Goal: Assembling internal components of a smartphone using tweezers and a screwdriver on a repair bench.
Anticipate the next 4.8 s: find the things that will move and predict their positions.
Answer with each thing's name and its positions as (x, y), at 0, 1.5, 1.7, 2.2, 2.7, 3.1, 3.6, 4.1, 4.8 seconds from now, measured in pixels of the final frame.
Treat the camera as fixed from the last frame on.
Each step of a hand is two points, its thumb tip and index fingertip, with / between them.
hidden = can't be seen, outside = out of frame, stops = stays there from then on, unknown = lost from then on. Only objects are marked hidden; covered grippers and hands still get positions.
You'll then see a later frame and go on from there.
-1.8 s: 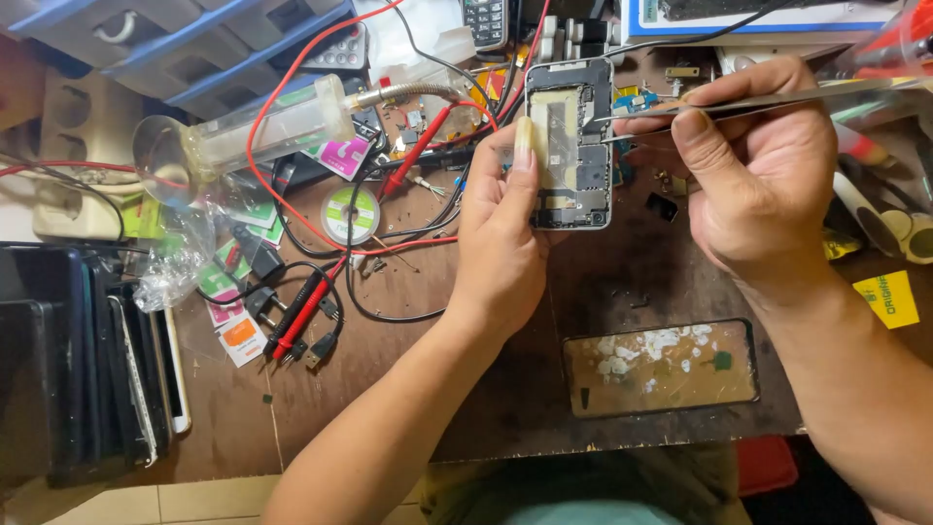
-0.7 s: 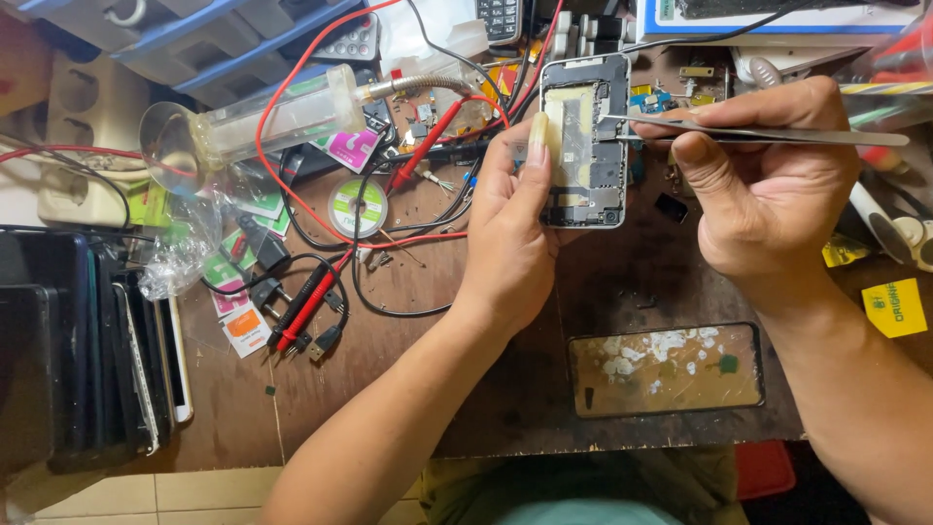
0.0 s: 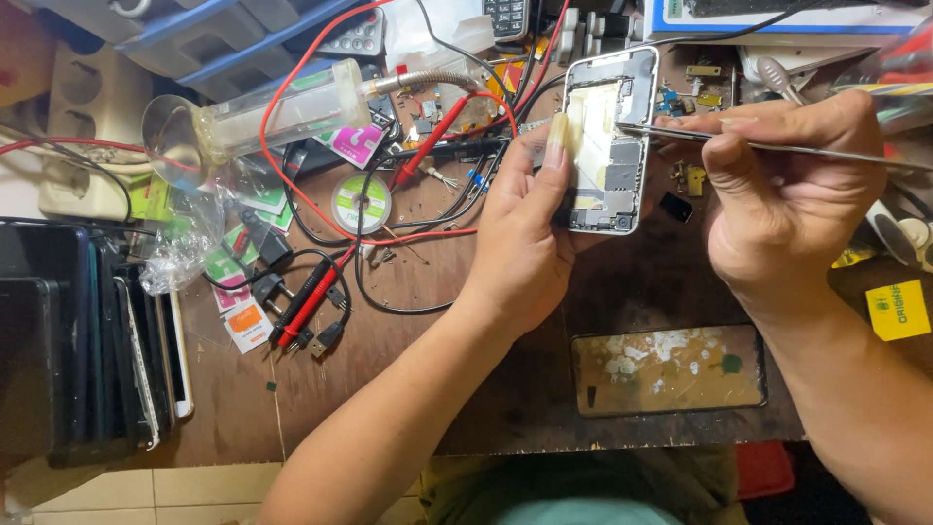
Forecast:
opened smartphone: (606, 141) (598, 139) (591, 136) (620, 154) (626, 147) (627, 162) (624, 159) (649, 163) (662, 161)
metal tweezers: (765, 146) (767, 135) (792, 125) (732, 169) (682, 205) (793, 136) (809, 117) (737, 144) (784, 98)
left hand: (560, 148)/(579, 129) (593, 164)/(559, 93) (589, 164)/(548, 96) (615, 184)/(581, 108) (620, 183)/(590, 112) (614, 181)/(588, 122) (610, 179)/(584, 119) (633, 196)/(611, 123) (635, 204)/(630, 130)
right hand: (712, 133)/(761, 130) (726, 125)/(766, 120) (905, 93)/(770, 112) (637, 158)/(676, 135) (648, 144)/(659, 133) (697, 108)/(755, 93) (740, 97)/(752, 93) (687, 127)/(748, 89) (729, 95)/(740, 118)

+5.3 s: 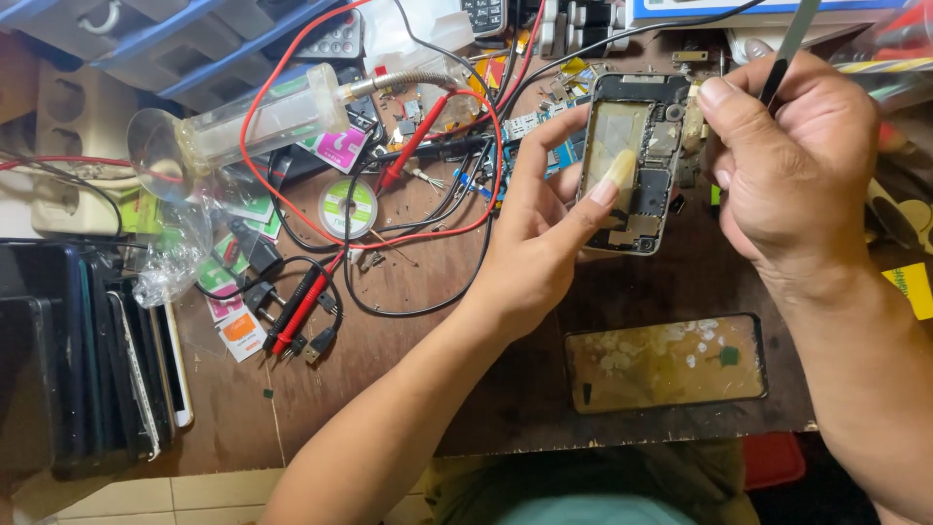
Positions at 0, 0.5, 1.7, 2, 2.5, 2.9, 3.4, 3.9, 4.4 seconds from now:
metal tweezers: (777, 76) (764, 81) (757, 82) (757, 82) (762, 81) (761, 81) (758, 81) (755, 82) (749, 84)
left hand: (608, 189)/(590, 119) (593, 180)/(588, 110) (594, 176)/(596, 114) (594, 176)/(599, 113) (596, 180)/(584, 105) (602, 182)/(588, 105) (597, 181)/(586, 110) stops
right hand: (710, 85)/(721, 95) (693, 93)/(701, 106) (689, 92)/(701, 106) (689, 94)/(700, 105) (696, 87)/(705, 103) (697, 85)/(713, 96) (695, 88)/(708, 101) (692, 86)/(706, 99) (685, 90)/(698, 103)

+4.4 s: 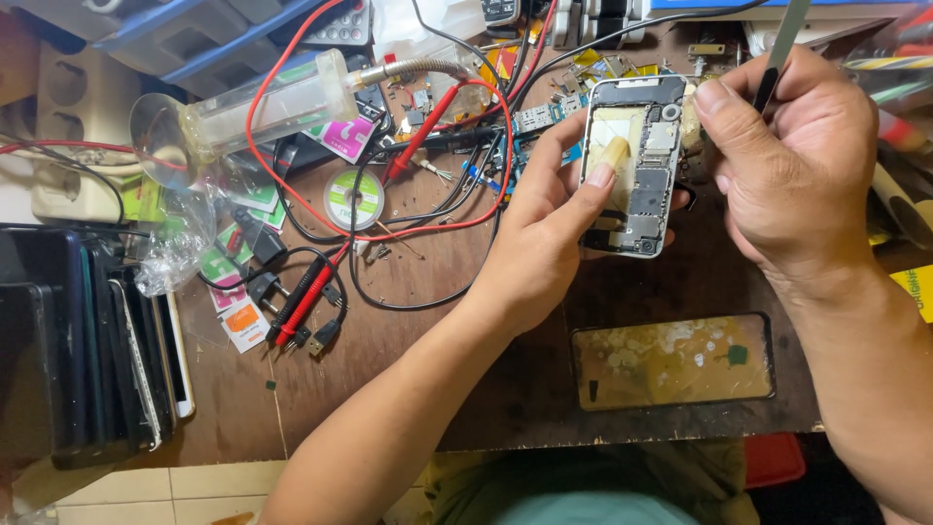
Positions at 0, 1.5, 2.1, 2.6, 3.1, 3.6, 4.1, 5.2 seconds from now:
opened smartphone: (631, 166) (580, 116) (584, 116) (585, 118) (595, 123) (596, 125) (597, 125) (596, 116)
metal tweezers: (770, 79) (703, 124) (701, 122) (757, 73) (783, 111) (766, 96) (734, 121) (708, 135)
left hand: (610, 171)/(611, 113) (542, 150)/(538, 81) (534, 147)/(536, 81) (490, 128)/(541, 79) (478, 130)/(549, 82) (473, 128)/(553, 78) (469, 125)/(558, 76) (446, 134)/(540, 70)
right hand: (703, 84)/(716, 98) (656, 154)/(672, 120) (660, 145)/(669, 119) (746, 80)/(778, 54) (778, 126)/(791, 91) (763, 119)/(778, 83) (722, 129)/(744, 92) (685, 139)/(718, 106)

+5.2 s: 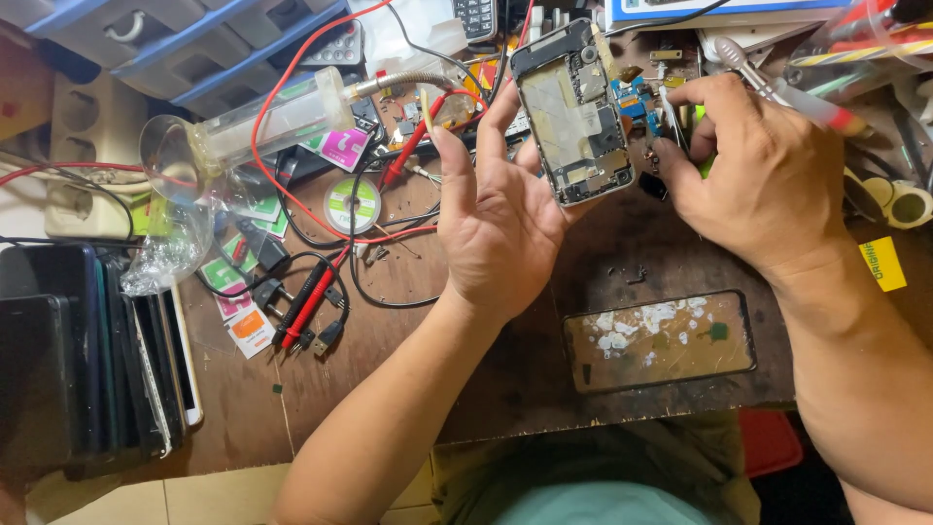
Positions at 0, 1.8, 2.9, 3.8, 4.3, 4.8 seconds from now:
opened smartphone: (573, 114) (578, 155) (586, 183) (584, 168) (581, 164) (537, 151)
metal tweezers: (676, 128) (672, 154) stops
silver precision screwdriver with black cap: hidden (793, 118) (853, 85) (728, 133) (707, 175) (726, 151)
left hand: (439, 134)/(521, 76) (608, 172)/(549, 103) (630, 220)/(564, 152) (559, 160)/(566, 136) (554, 157)/(563, 138) (494, 122)/(518, 93)
right hand: (657, 134)/(683, 102) (757, 84)/(777, 92) outside/(872, 128) (673, 139)/(776, 74) (659, 180)/(757, 119) (662, 183)/(688, 109)

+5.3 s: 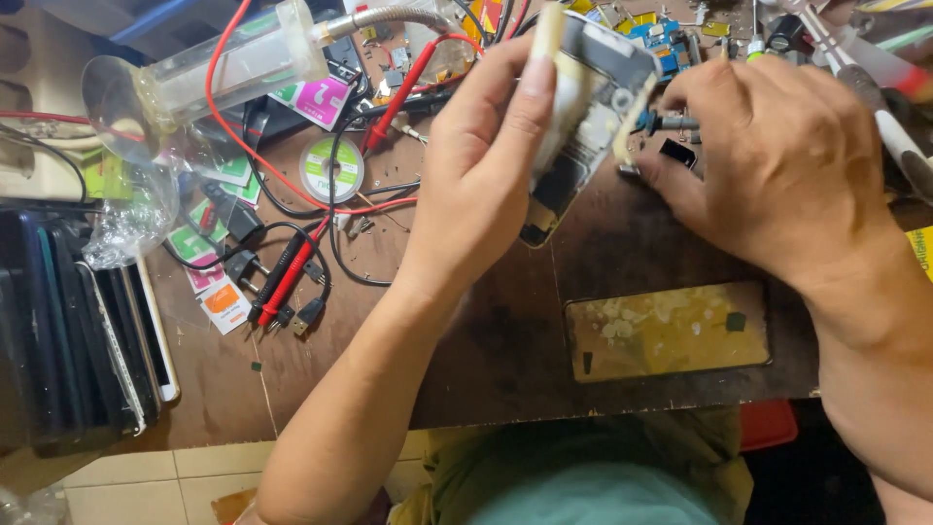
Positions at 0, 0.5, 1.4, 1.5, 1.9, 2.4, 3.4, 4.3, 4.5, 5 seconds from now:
opened smartphone: (580, 124) (634, 194) (649, 213) (643, 211) (640, 203) (655, 200) stops
silver precision screwdriver with black cap: (679, 122) (722, 128) (694, 147) (698, 142) (766, 136) (740, 95) (754, 132) (731, 142) (727, 153) (679, 189)
left hand: (541, 75)/(571, 46) (654, 181)/(641, 138) (629, 240)/(605, 153) (602, 267)/(570, 173) (579, 247)/(552, 167) (583, 251)/(570, 203) (587, 264)/(595, 217) (583, 255)/(585, 222) (581, 252)/(582, 223) (577, 248)/(584, 224)
right hand: (633, 125)/(693, 100) (656, 150)/(666, 105) (701, 160)/(691, 140) (692, 158)/(700, 135) (755, 129)/(695, 113) (681, 109)/(728, 74) (720, 130)/(793, 47) (701, 143)/(788, 60) (687, 152)/(791, 62) (644, 206)/(705, 125)

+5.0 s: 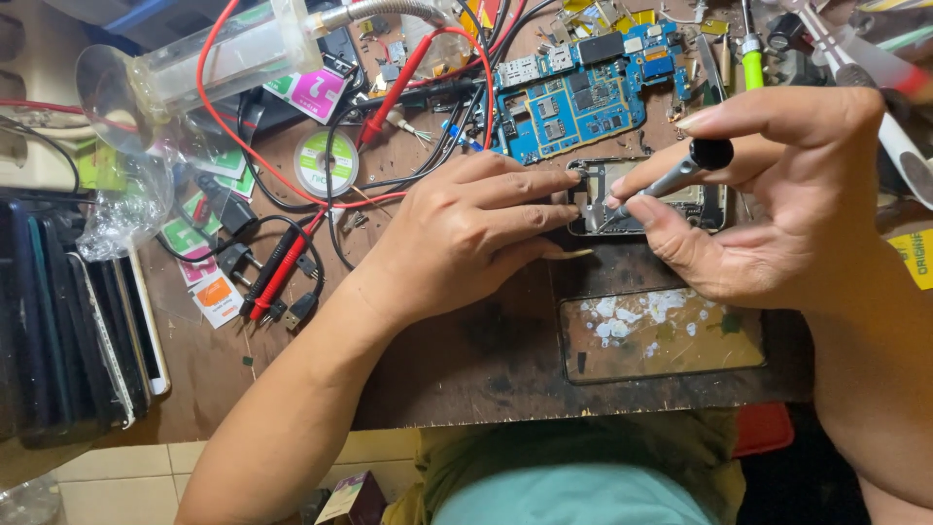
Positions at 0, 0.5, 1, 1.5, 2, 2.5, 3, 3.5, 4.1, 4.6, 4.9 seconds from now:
silver precision screwdriver with black cap: (668, 182) (670, 192) (673, 200) (668, 212) (644, 230) (637, 231) (649, 222) (657, 216) (652, 218) (643, 225) (636, 218)
right hand: (633, 199)/(693, 117) (633, 217)/(671, 128) (635, 221)/(663, 151) (634, 227)/(666, 168) (633, 250)/(678, 211) (624, 247)/(663, 232) (631, 291)/(643, 257) (640, 234)/(635, 249) (645, 275)/(639, 231) (633, 273)/(633, 261) (636, 273)/(626, 228)

